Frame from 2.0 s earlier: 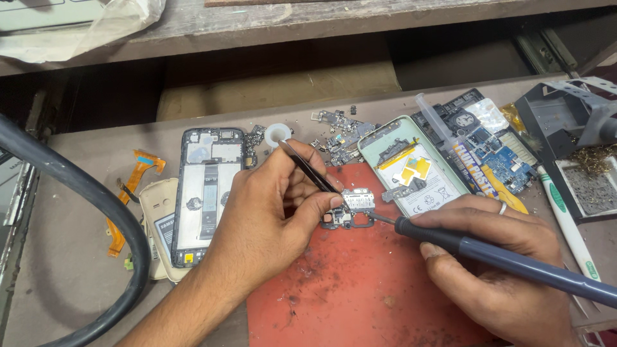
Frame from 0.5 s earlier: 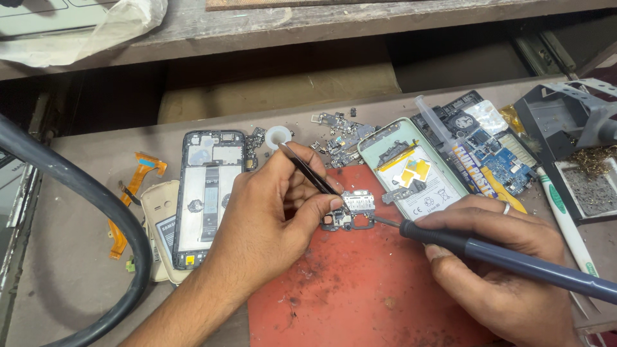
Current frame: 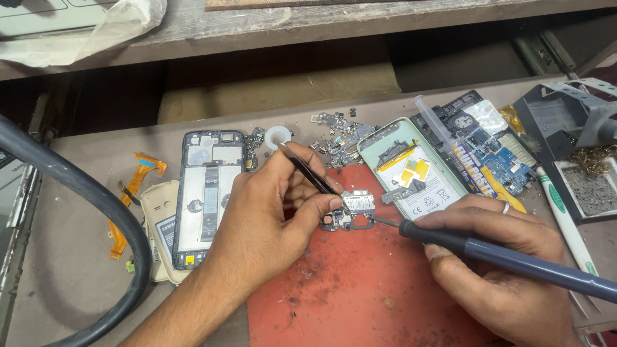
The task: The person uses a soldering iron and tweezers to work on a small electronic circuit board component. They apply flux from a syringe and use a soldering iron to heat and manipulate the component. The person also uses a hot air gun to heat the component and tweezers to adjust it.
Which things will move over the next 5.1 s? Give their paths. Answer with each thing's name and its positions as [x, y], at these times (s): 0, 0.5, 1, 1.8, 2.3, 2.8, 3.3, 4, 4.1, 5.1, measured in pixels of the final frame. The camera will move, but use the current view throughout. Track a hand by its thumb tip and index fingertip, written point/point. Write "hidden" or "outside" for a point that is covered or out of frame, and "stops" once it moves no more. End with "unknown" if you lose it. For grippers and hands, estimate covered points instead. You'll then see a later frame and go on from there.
blue-handled soldering iron: [495, 254] [488, 258] [483, 258] [483, 258] [482, 257] [483, 257] [483, 257] [479, 262] [480, 263] [473, 278]
right hand: [433, 249]/[422, 223] [425, 256]/[414, 224] [419, 254]/[408, 222] [419, 253]/[407, 222] [418, 253]/[409, 224] [419, 253]/[409, 221] [419, 250]/[408, 222] [421, 258]/[407, 228] [421, 260]/[406, 227] [421, 271]/[402, 230]

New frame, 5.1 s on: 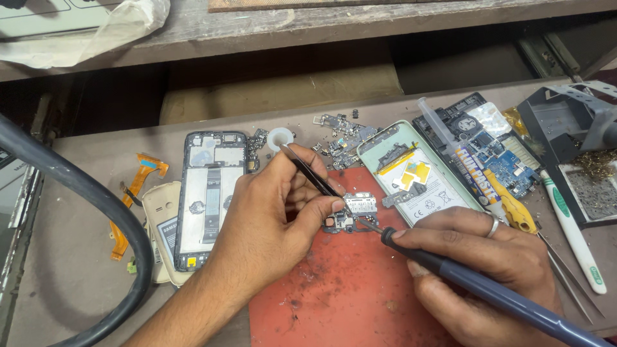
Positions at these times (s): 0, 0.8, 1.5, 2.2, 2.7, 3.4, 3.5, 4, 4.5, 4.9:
blue-handled soldering iron: [476, 282] [478, 279] [478, 278] [480, 277] [481, 276] stops
right hand: [424, 275]/[404, 233] [424, 271]/[404, 231] [424, 269]/[406, 232] [421, 268]/[404, 233] [419, 265]/[404, 233] stops

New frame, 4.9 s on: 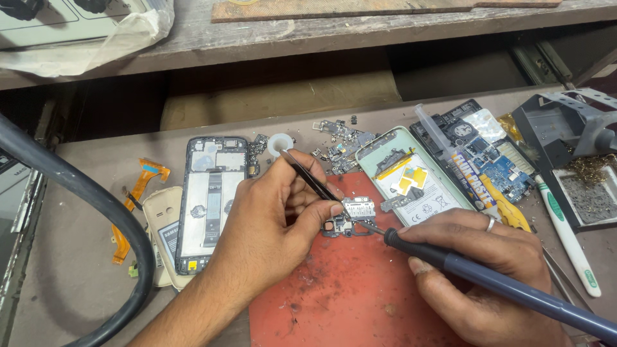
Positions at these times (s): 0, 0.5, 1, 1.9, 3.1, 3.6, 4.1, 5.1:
blue-handled soldering iron: [481, 275] [481, 275] [481, 276] [482, 275] [483, 275] [494, 271] stops
right hand: [420, 265]/[406, 236] [423, 267]/[407, 235] [423, 265]/[407, 236] [421, 263]/[408, 237] [422, 265]/[408, 238] [434, 259]/[420, 234] stops

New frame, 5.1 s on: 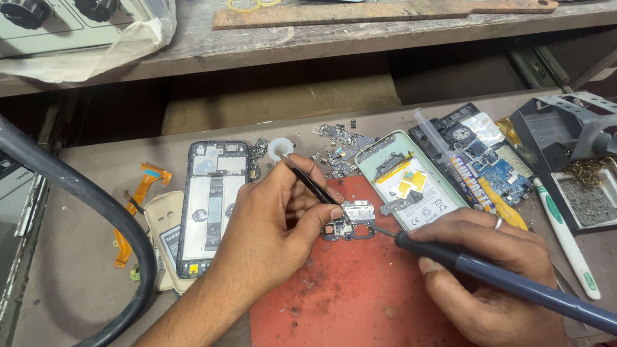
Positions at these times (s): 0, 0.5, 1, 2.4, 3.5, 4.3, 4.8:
blue-handled soldering iron: [490, 273] [494, 274] [493, 275] [522, 239] [503, 227] outside outside
curved metal tweezers: [312, 185] [311, 185] [311, 186] [404, 248] [388, 301] stops
left hand: [332, 206]/[321, 187] [329, 208]/[316, 189] [331, 208]/[318, 187] [355, 261]/[392, 226] [278, 12]/[283, 8] outside outside
right hand: [430, 264]/[418, 238] [434, 263]/[422, 240] [433, 266]/[421, 240] [457, 223]/[454, 192] [441, 218]/[443, 190] outside outside

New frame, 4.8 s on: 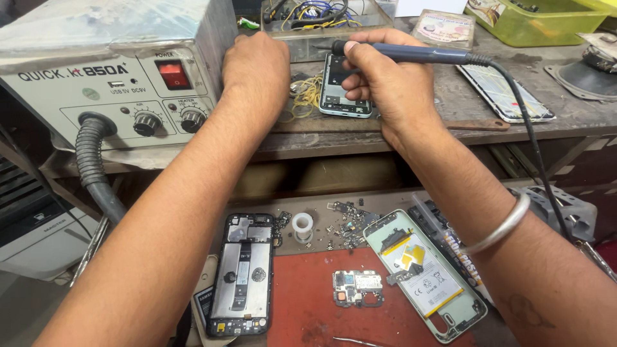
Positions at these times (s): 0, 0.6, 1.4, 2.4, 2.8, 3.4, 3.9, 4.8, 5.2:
blue-handled soldering iron: [405, 53] [445, 53] [489, 300] [462, 327] [478, 331] [486, 336] [480, 335] [483, 330] [485, 326]
small dark wire spool: hidden hidden [360, 275] [350, 282] [345, 281] [325, 293] hidden hidden hidden
left hand: [267, 74]/[266, 66] [301, 73]/[288, 65] [356, 296]/[365, 272] [326, 289]/[362, 278] [321, 289]/[352, 273] [306, 280]/[338, 278] [385, 334]/[386, 310] [370, 325]/[374, 314] [385, 337]/[374, 295]
right hand: [352, 47]/[349, 43] [391, 38]/[388, 30] [426, 271]/[414, 239] [405, 315]/[391, 283] [421, 320]/[409, 287] [416, 316]/[418, 288] [405, 319]/[411, 284] [410, 311]/[417, 280] [415, 308]/[424, 276]

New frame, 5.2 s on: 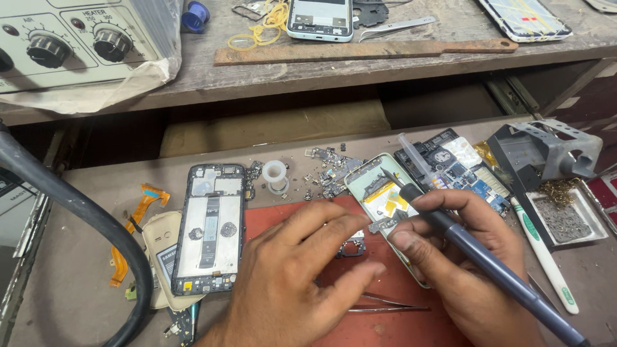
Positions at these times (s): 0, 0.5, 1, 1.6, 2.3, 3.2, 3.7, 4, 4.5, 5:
blue-handled soldering iron: [479, 254] [477, 262] [476, 259] [479, 257] [468, 259] [473, 275] [471, 285] [468, 284] [462, 284] [462, 284]
left hand: [373, 270]/[361, 227] [359, 261]/[360, 250] [380, 265]/[376, 239] [358, 256]/[358, 248] [350, 254]/[351, 244] [326, 246]/[329, 239] stops
right hand: [406, 241]/[416, 208] [400, 246]/[411, 213] [400, 244]/[413, 213] [406, 240]/[417, 208] [400, 238]/[409, 203] [418, 263]/[412, 236] [412, 275]/[406, 248] [405, 276]/[400, 253] [399, 277]/[394, 249] [398, 279]/[392, 251]

